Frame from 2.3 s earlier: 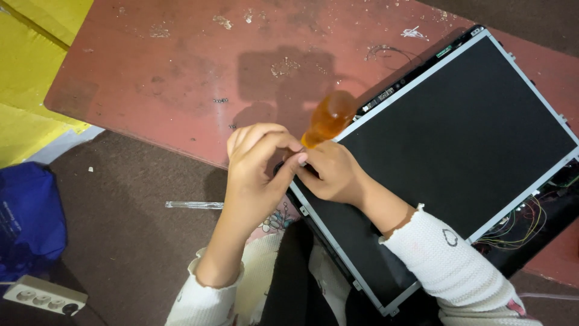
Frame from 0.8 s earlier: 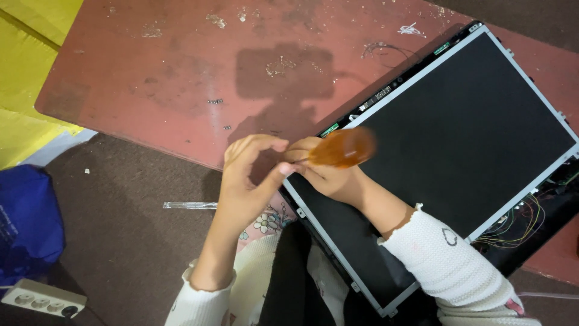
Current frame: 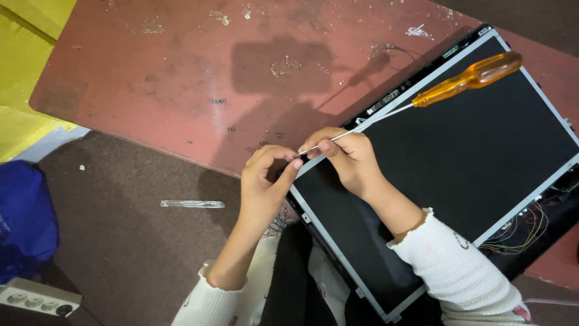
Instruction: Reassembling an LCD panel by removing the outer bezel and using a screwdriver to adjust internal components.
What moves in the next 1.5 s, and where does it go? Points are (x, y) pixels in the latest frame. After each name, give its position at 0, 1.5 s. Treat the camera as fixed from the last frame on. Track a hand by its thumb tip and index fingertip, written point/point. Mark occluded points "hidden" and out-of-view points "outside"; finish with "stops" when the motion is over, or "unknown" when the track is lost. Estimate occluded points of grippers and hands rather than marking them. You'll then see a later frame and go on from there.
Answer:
left hand: (302, 163)/(296, 159) (218, 133)/(213, 124)

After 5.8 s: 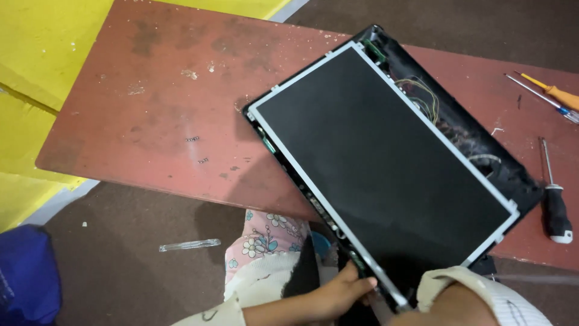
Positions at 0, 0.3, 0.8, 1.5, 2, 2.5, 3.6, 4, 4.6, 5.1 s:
orange-handled screwdriver: hidden hidden hidden (315, 107) (285, 97) (285, 132) (248, 140) (255, 144) (251, 154) (250, 142)
left hand: (371, 283)/(374, 268) (403, 287)/(409, 289) (275, 189)/(278, 186) (270, 176)/(245, 149) (269, 176)/(242, 148) (265, 185)/(244, 160) (262, 156)/(252, 164) (262, 155)/(247, 164) (263, 164)/(250, 158) (265, 162)/(259, 150)

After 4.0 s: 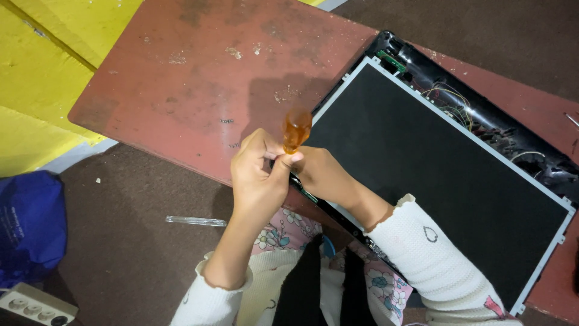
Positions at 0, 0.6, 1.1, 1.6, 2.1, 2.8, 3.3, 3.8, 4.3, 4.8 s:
orange-handled screwdriver: (294, 138) (290, 147) (292, 135) (291, 134) (295, 134) (300, 136) (296, 136) (293, 134) (293, 135) (296, 125)
left hand: (302, 150)/(285, 156) (310, 160)/(294, 152) (307, 158)/(302, 145) (296, 154)/(296, 152) (299, 156)/(291, 153) (304, 161)/(293, 155) (295, 160)/(296, 155) (294, 159)/(291, 156) (296, 159)/(289, 157) (293, 158)/(290, 150)
right hand: (302, 167)/(297, 177) (300, 168)/(301, 180) (295, 164)/(296, 179) (294, 166)/(286, 174) (286, 174)/(281, 155) (293, 161)/(285, 168) (297, 164)/(285, 173) (286, 173)/(283, 167) (291, 167)/(282, 167) (300, 162)/(285, 167)

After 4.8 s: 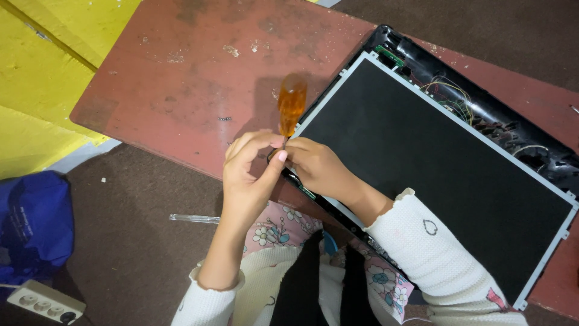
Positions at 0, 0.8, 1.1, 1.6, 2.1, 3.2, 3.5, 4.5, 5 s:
orange-handled screwdriver: (289, 120) (279, 131) (285, 130) (287, 127) (286, 130) (289, 127) (290, 124) (288, 134) (289, 137)
left hand: (286, 153)/(283, 145) (289, 153)/(279, 152) (291, 155)/(280, 152) (289, 156)/(280, 154) (288, 155)/(279, 155) (289, 155)/(282, 151) (286, 155)/(288, 148) (290, 156)/(280, 156) (293, 158)/(281, 155)
right hand: (295, 157)/(280, 162) (284, 166)/(280, 160) (289, 162)/(279, 160) (293, 159)/(279, 160) (284, 166)/(279, 166) (291, 158)/(280, 163) (293, 160)/(284, 168) (284, 168)/(281, 168) (289, 163)/(282, 167)

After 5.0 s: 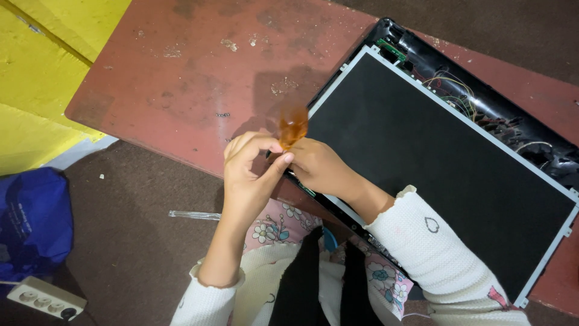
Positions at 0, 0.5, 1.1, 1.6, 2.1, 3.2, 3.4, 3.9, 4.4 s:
orange-handled screwdriver: (290, 133) (293, 121) (293, 128) (283, 129) (287, 121) (289, 125) (289, 123) (293, 137) (309, 118)

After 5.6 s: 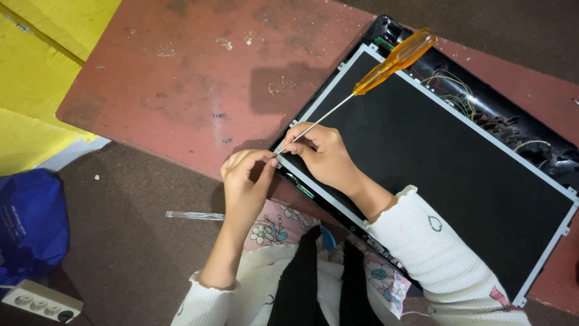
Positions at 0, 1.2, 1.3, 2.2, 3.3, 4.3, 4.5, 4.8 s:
orange-handled screwdriver: (365, 86) (364, 93) (362, 96) (361, 97) (397, 67) (330, 97) (314, 110) (280, 125)
LCD panel in black housing: (427, 168) (427, 168) (427, 168) (427, 168) (397, 149) (355, 152) stops
left hand: (278, 160)/(275, 155) (213, 149)/(210, 147) (211, 149)/(208, 147) (208, 147)/(208, 141) (279, 155)/(260, 126) (245, 138)/(240, 105) (264, 132)/(261, 88) (279, 141)/(260, 129)
right hand: (286, 143)/(284, 144) (280, 151)/(280, 153) (279, 152)/(280, 153) (278, 151)/(281, 155) (319, 101)/(322, 97) (277, 146)/(273, 146) (281, 151)/(273, 149) (278, 152)/(272, 150)

